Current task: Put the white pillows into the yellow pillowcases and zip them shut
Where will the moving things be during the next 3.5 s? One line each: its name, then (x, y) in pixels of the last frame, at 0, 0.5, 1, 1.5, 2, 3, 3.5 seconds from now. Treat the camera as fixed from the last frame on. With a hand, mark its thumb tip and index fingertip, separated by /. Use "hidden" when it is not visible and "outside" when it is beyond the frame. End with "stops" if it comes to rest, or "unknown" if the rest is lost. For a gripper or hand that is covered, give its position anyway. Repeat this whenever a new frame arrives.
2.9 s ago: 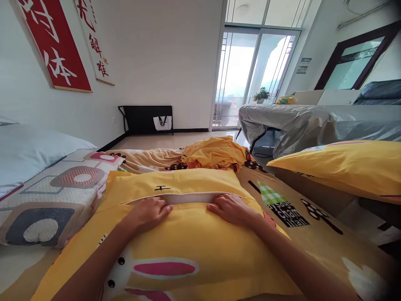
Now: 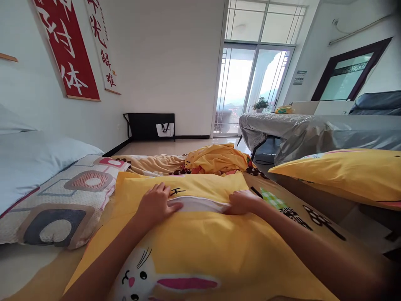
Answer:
left hand: (180, 204)/(170, 199) (160, 203)/(163, 206) (159, 217)/(155, 232) (157, 232)/(153, 251) (132, 228)/(132, 220) (136, 225)/(140, 223) (127, 226)/(132, 227)
right hand: (221, 210)/(233, 206) (217, 210)/(228, 211) (233, 214)/(241, 214) (213, 223)/(207, 220) (212, 219)/(210, 223) (184, 233)/(180, 232) (230, 223)/(234, 226)

